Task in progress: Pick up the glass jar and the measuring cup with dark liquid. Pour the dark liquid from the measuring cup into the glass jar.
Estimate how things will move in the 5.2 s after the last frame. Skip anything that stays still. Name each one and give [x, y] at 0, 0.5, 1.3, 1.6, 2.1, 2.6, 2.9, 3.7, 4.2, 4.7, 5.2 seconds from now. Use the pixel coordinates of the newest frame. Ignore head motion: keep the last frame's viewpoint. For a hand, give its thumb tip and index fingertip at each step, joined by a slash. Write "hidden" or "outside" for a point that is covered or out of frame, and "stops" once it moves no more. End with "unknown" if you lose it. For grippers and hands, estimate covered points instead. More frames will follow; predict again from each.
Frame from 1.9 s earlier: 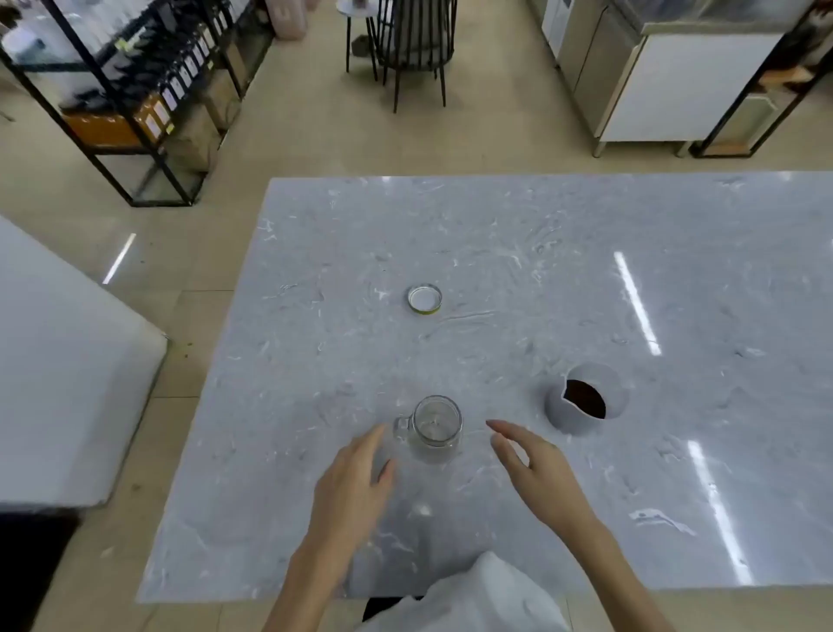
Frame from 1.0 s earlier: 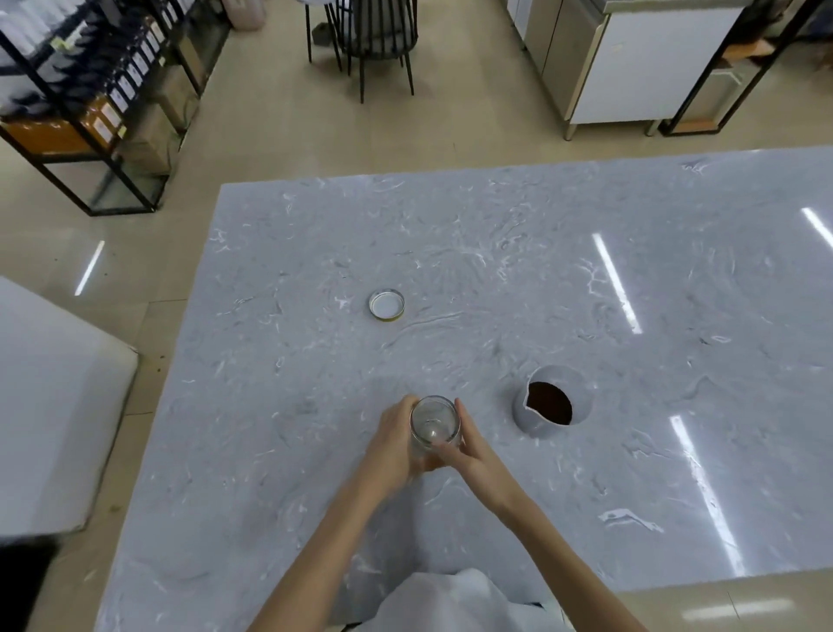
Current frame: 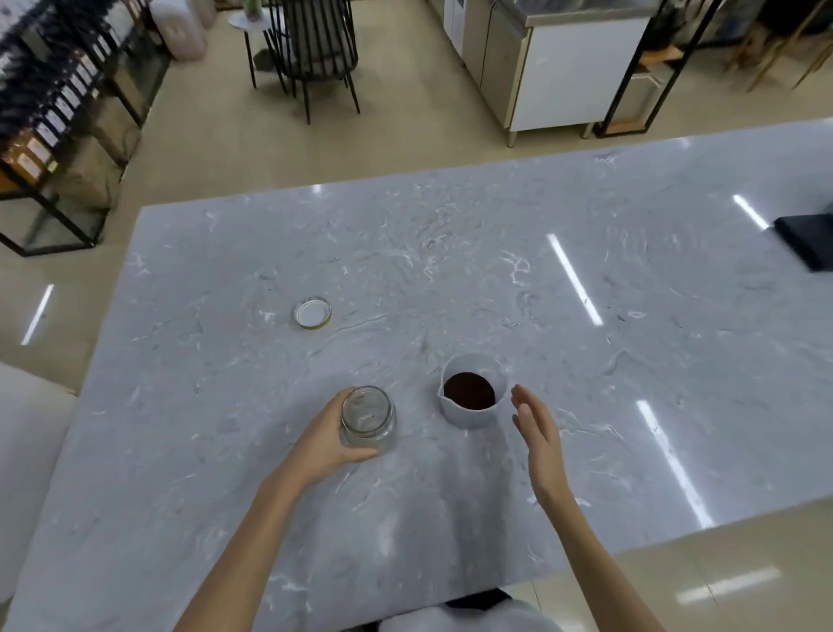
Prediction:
glass jar with handle: [368, 417] [367, 417] [365, 417] [366, 418] [365, 415] [368, 415] [368, 415] [369, 414] [380, 407] stops
translucent plastic measuring cup: [472, 390] [472, 390] [462, 395] [462, 399] [457, 393] [455, 395] [453, 390] [480, 390] [493, 403] [485, 392] [473, 393]
left hand: [379, 454]/[362, 394] [382, 452]/[363, 391] [381, 450]/[362, 393] [379, 450]/[363, 393] [381, 449]/[360, 394] [383, 450]/[361, 392] [382, 450]/[361, 392] [383, 450]/[362, 389] [392, 441]/[380, 385] stops
right hand: [520, 406]/[514, 389] [510, 385]/[527, 357] [478, 382]/[506, 347] [444, 424]/[492, 355] [433, 416]/[473, 367] [429, 416]/[483, 362] [432, 409]/[466, 360] [461, 413]/[489, 356] [476, 419]/[505, 374] [467, 408]/[499, 362] [454, 413]/[485, 365]

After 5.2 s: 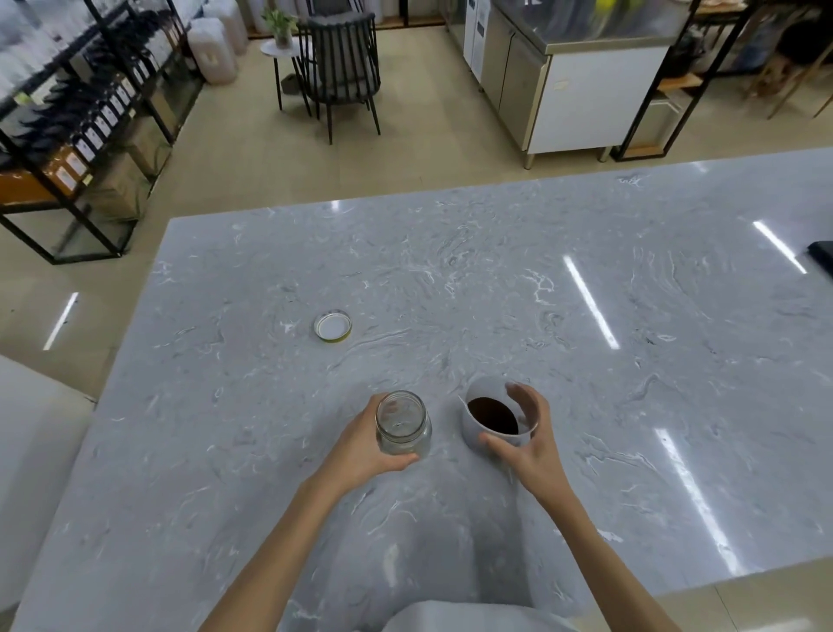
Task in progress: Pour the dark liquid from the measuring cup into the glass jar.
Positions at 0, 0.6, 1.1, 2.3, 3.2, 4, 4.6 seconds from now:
glass jar with handle: [404, 424] [476, 260] [548, 135] [567, 145] [576, 139] [582, 139] [573, 136]
translucent plastic measuring cup: [497, 414] [593, 193] outside outside outside outside outside
left hand: [419, 460]/[400, 401] [507, 282]/[474, 224] [586, 162]/[537, 75] [631, 135]/[537, 95] [645, 132]/[546, 88] [651, 130]/[550, 85] [635, 129]/[541, 83]
right hand: [479, 434]/[511, 385] [581, 227]/[594, 135] outside outside [701, 2]/outside [700, 6]/outside [680, 11]/outside

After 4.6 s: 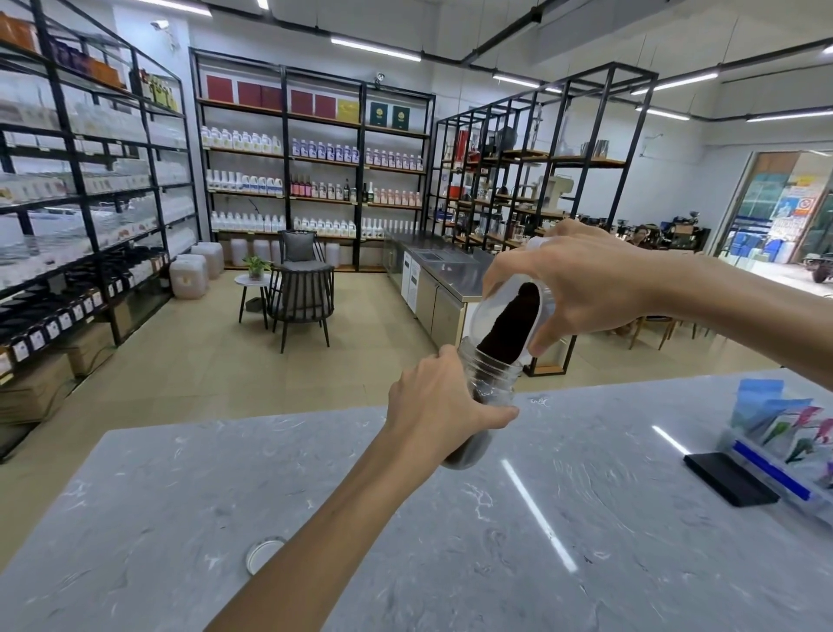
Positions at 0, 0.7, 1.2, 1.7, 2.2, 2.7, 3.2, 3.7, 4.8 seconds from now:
glass jar with handle: [482, 404] [486, 403] [488, 404] [491, 405] [486, 405] [486, 401] [495, 378] [501, 372] [483, 380]
translucent plastic measuring cup: [512, 317] [514, 313] [520, 314] [521, 312] [515, 314] [513, 309] [511, 288] [512, 279] [501, 276]
left hand: [516, 404]/[458, 371] [519, 405]/[459, 371] [523, 405]/[462, 372] [526, 404]/[464, 373] [521, 406]/[461, 376] [520, 400]/[460, 373] [523, 377]/[463, 347] [533, 368]/[467, 338] [517, 378]/[460, 352]
right hand: [522, 357]/[480, 290] [523, 357]/[480, 286] [527, 357]/[486, 287] [531, 359]/[491, 290] [527, 363]/[486, 294] [525, 359]/[483, 290] [538, 339]/[482, 277] [548, 326]/[479, 269] [526, 302]/[467, 272]

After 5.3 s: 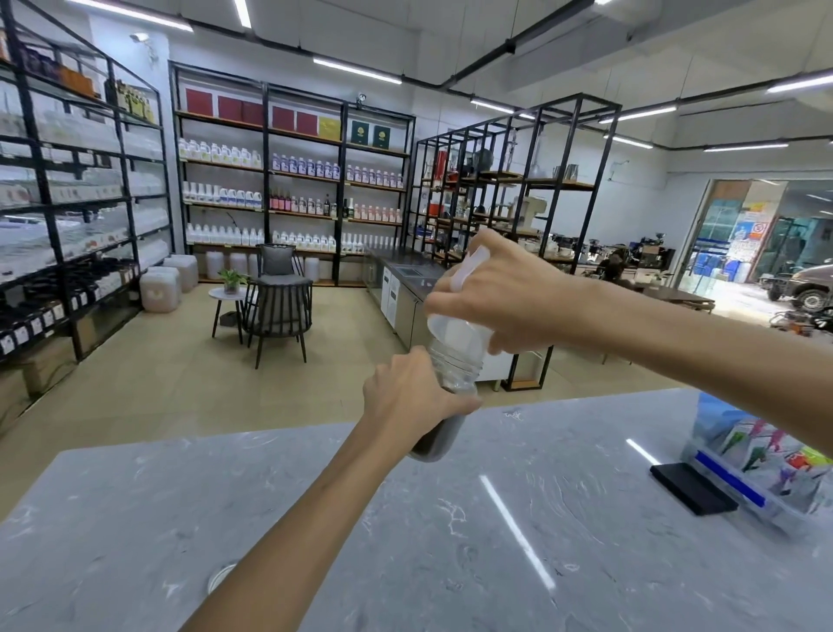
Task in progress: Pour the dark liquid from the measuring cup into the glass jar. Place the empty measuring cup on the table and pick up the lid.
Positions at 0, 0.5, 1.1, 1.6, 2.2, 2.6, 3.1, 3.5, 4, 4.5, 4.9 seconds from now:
glass jar with handle: [449, 397] [442, 402] [419, 410] [373, 464] outside outside outside outside outside outside outside
translucent plastic measuring cup: [462, 317] [460, 323] [451, 305] [458, 392] outside outside outside stops
gold metal jar lid: [220, 577] [220, 577] [220, 577] [220, 577] [220, 577] [220, 577] [220, 577] [220, 577] [220, 577] [221, 590] [273, 550]
left hand: [477, 395]/[427, 373] [474, 397]/[422, 374] [449, 404]/[399, 382] [407, 487]/[372, 426] outside outside outside outside outside outside outside
right hand: [485, 337]/[435, 300] [488, 349]/[428, 305] [473, 349]/[419, 292] [453, 425]/[456, 348] outside/[433, 628] outside outside outside [235, 590]/[250, 555] [221, 605]/[211, 578] [283, 526]/[273, 539]

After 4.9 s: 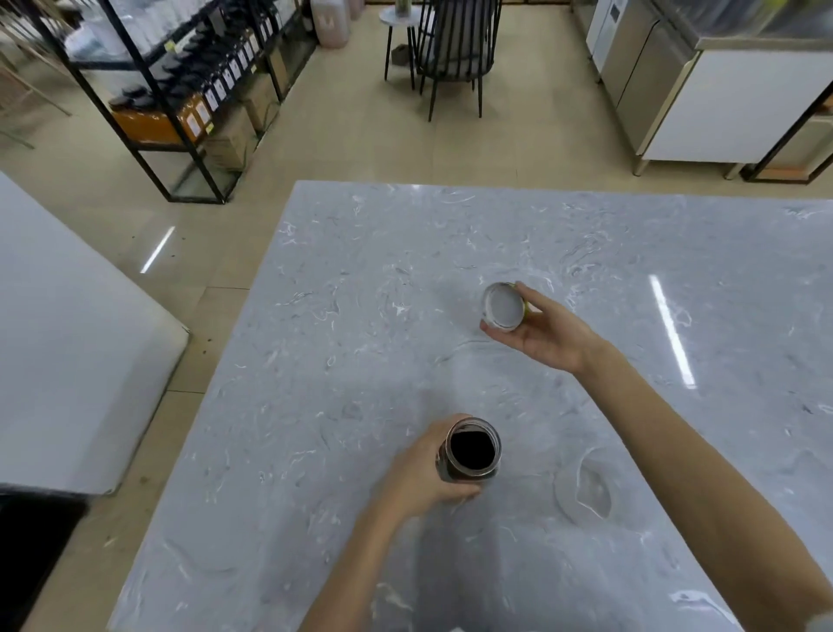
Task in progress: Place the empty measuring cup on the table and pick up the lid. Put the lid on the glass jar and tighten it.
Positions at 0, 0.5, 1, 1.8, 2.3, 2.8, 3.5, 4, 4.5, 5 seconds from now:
gold metal jar lid: [502, 306] [479, 442] [474, 443] [473, 448] [481, 433] [476, 446] stops
left hand: [480, 495]/[474, 422] [492, 490]/[484, 423] [486, 491]/[478, 422] [483, 492]/[483, 428] [475, 495]/[485, 433] [473, 491]/[476, 424] [480, 486]/[483, 420] [489, 495]/[487, 425] [486, 493]/[483, 424] [492, 492]/[491, 424]
right hand: [512, 287]/[496, 295] [465, 475]/[476, 424] [465, 480]/[472, 413] [468, 478]/[463, 436] [481, 469]/[473, 412] [469, 480]/[464, 419] [439, 476]/[475, 404] [477, 458]/[503, 402] [478, 443]/[501, 397] [473, 466]/[500, 412]

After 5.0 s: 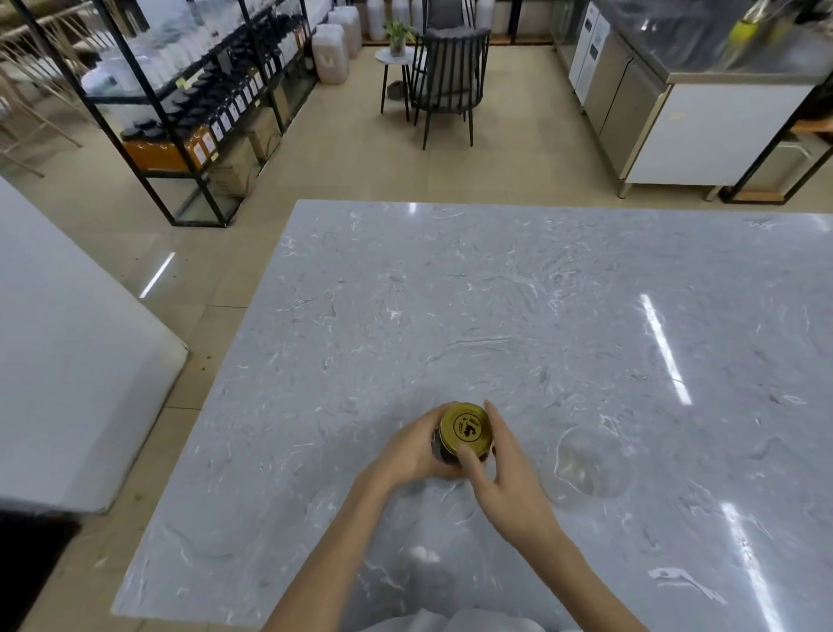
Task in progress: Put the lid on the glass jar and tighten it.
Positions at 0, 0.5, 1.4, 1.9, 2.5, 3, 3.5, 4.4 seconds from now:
glass jar with handle: [458, 439] [454, 453] hidden hidden hidden [447, 468] [461, 460] [459, 306]
gold metal jar lid: [465, 429] [461, 448] hidden hidden [448, 439] [450, 443] [455, 444] [452, 291]
left hand: [479, 472]/[477, 411] [466, 485]/[475, 433] [460, 455]/[461, 431] [462, 446]/[468, 430] [462, 463]/[448, 439] [486, 495]/[423, 418] [477, 492]/[454, 418] [458, 327]/[459, 281]
right hand: [458, 442]/[484, 396] [447, 464]/[456, 409] [441, 430]/[449, 431] [450, 428]/[454, 431] [435, 430]/[439, 424] [444, 473]/[436, 389] [540, 467]/[564, 397] [520, 310]/[533, 282]

